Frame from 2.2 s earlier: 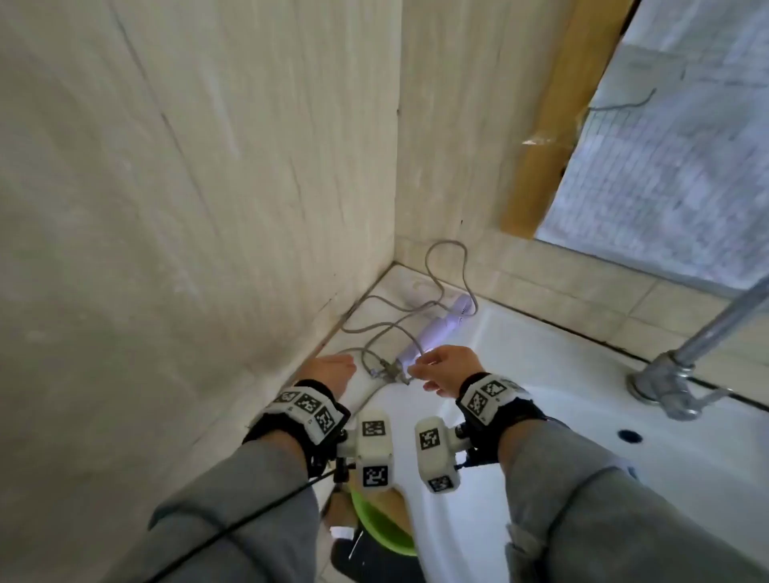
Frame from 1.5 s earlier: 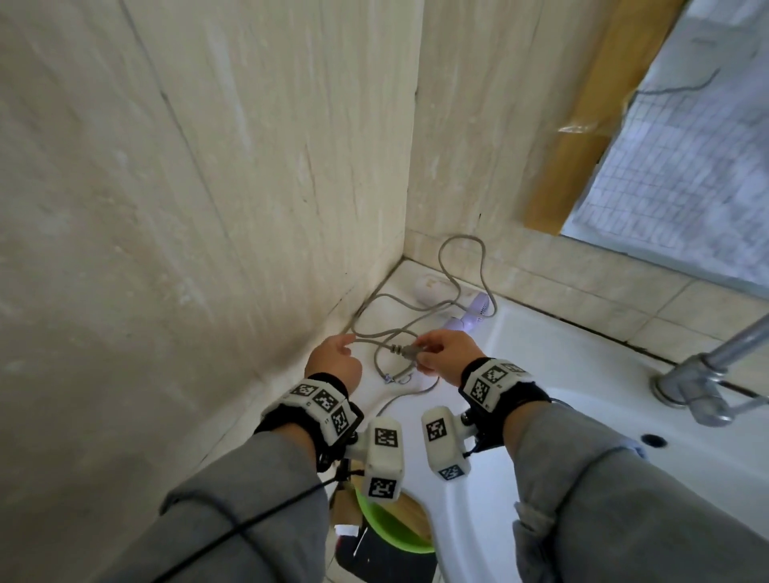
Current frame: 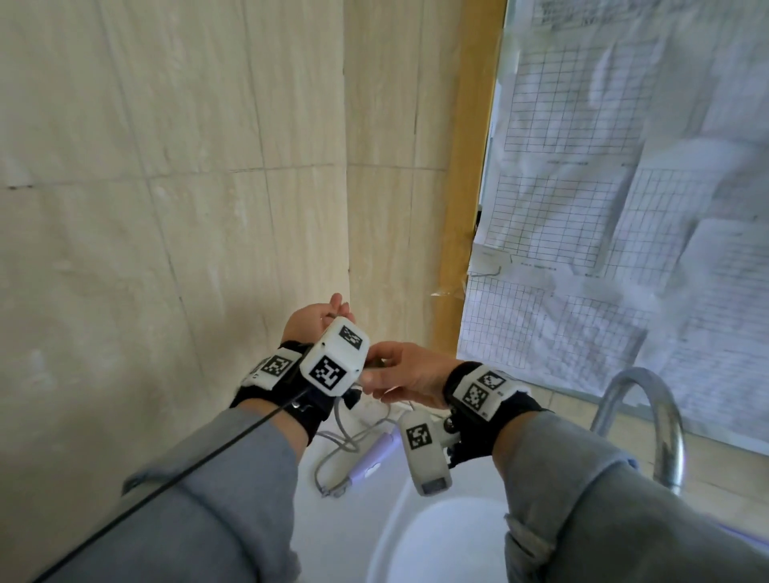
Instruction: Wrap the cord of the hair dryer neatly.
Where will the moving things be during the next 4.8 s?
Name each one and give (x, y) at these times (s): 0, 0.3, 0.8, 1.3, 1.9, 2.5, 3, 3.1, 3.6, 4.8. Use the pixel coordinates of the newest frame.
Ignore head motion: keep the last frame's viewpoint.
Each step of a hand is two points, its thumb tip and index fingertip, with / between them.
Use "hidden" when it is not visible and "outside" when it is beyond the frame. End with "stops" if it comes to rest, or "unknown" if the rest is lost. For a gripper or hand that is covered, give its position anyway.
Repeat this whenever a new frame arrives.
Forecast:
gray power cord with plug: (346, 421) (351, 414) (354, 332) (341, 352) (322, 312) (340, 343) (333, 345) (333, 340) (315, 334) (324, 343)
left hand: (339, 311)/(347, 300) (329, 316)/(349, 304) (356, 300)/(368, 332) (337, 320)/(351, 323) (308, 261)/(321, 260) (329, 327)/(335, 342) (339, 338)/(353, 345) (340, 336)/(352, 343) (310, 295)/(324, 318) (310, 302)/(291, 338)
right hand: (354, 381)/(350, 372) (341, 364)/(352, 366) (358, 312)/(359, 340) (355, 310)/(356, 322) (345, 422)/(338, 427) (381, 338)/(376, 344) (358, 312)/(360, 330) (350, 321)/(355, 338) (331, 337)/(324, 354) (364, 378)/(374, 396)

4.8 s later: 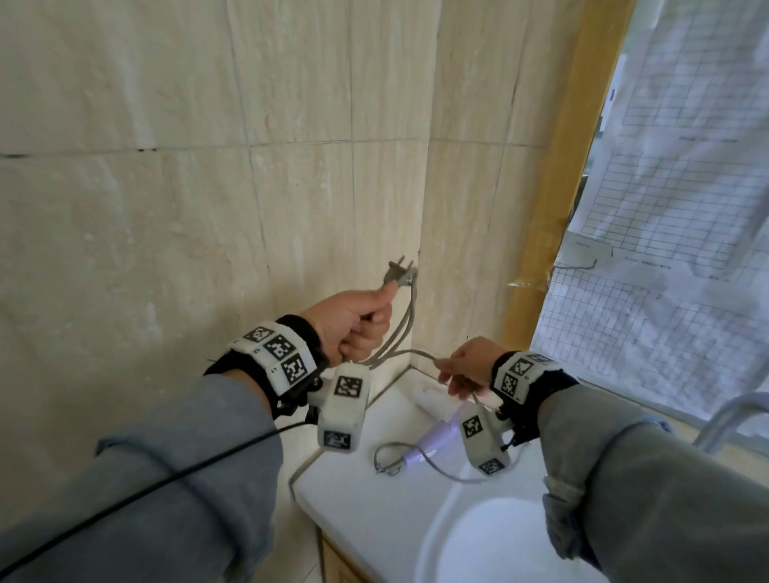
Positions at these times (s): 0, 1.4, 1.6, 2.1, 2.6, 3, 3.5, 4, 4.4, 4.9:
white and purple hair dryer: (445, 426) (445, 426) (445, 426) (445, 426) (445, 426) (445, 426) (445, 426) (445, 426) (441, 375) (437, 317)
gray power cord with plug: (400, 325) (390, 271) (384, 268) (390, 325) (392, 326) (397, 323) (392, 312) (396, 330) (392, 349) (414, 351)
left hand: (393, 282)/(373, 316) (349, 230)/(358, 254) (350, 225)/(348, 251) (383, 275)/(372, 314) (397, 296)/(395, 330) (408, 295)/(413, 336) (384, 270)/(384, 306) (376, 277)/(377, 315) (361, 299)/(363, 332) (377, 298)/(383, 332)
right hand: (434, 364)/(443, 384) (393, 406)/(409, 419) (424, 429)/(430, 441) (430, 339)/(435, 363) (418, 311)/(416, 316) (414, 301)/(413, 300) (439, 368)/(423, 354) (421, 416)/(425, 430) (424, 428)/(420, 427) (458, 332)/(434, 338)

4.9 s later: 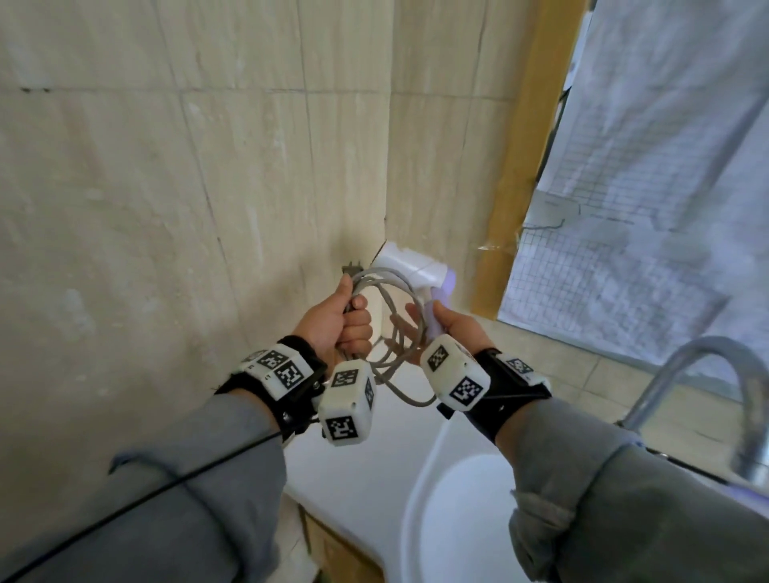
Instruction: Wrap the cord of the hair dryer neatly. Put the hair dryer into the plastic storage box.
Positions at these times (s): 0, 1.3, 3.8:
white and purple hair dryer: (423, 284) (518, 239) outside
gray power cord with plug: (389, 322) (428, 311) outside
left hand: (346, 269)/(356, 305) (464, 312)/(450, 344) outside
right hand: (432, 299)/(409, 308) (494, 277)/(505, 265) outside

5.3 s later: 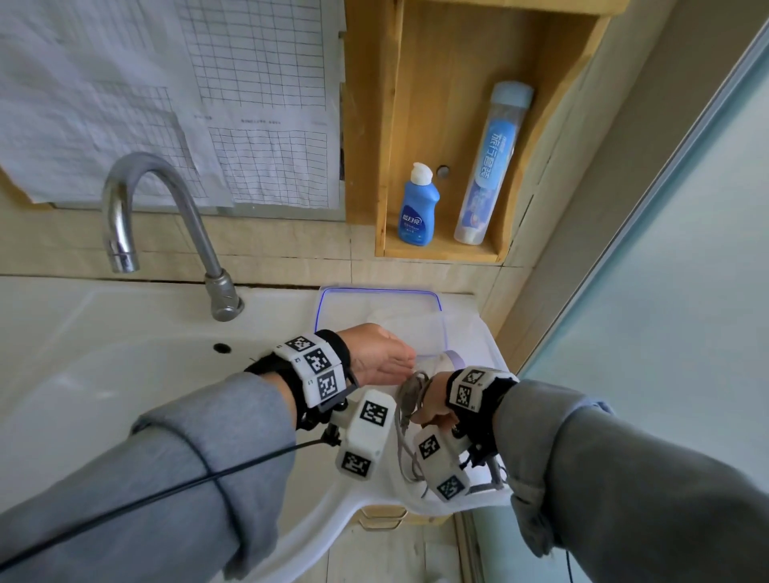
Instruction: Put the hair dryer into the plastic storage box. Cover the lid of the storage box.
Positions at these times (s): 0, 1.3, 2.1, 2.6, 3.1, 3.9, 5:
white and purple hair dryer: (445, 364) (443, 377) (411, 365) (441, 400) stops
clear lid with blue rim: (380, 319) (380, 319) (380, 319) (380, 319) (376, 313) (304, 305) (449, 402)
left hand: (414, 354)/(417, 356) (384, 348)/(381, 344) (383, 343)/(376, 339) (327, 329)/(318, 333) (333, 333)/(334, 333) (270, 346)/(269, 312) (413, 433)/(393, 424)
right hand: (415, 412)/(431, 420) (454, 425)/(460, 431) (392, 410)/(416, 417) (424, 384)/(440, 386) (419, 385)/(432, 394) (458, 351)/(458, 384) (504, 420)/(527, 438)

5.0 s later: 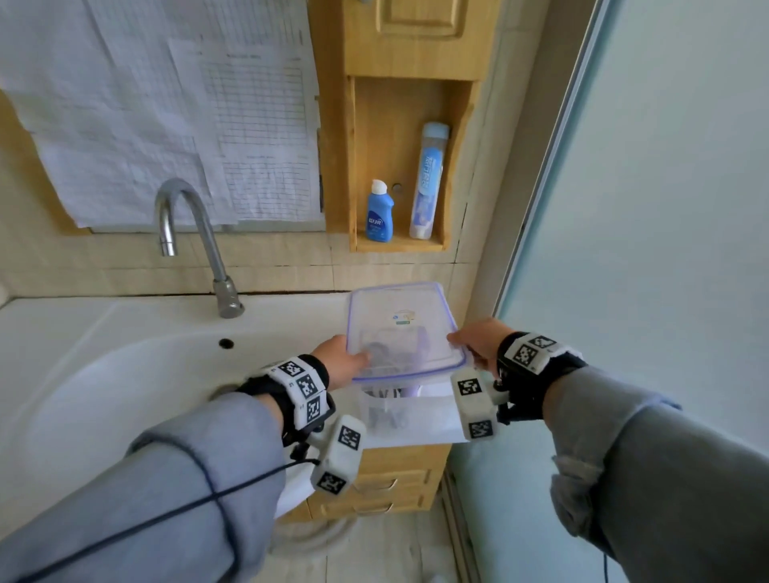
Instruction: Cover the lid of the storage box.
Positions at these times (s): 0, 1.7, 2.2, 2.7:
clear plastic storage box: (406, 391) (402, 367) (391, 335) (395, 317)
clear lid with blue rim: (404, 328) (406, 331) (390, 301) (392, 285)
left hand: (380, 350)/(368, 357) (369, 361)/(362, 374) (361, 313)/(348, 290) (363, 291)/(347, 267)
right hand: (447, 344)/(460, 348) (452, 364)/(454, 368) unknown

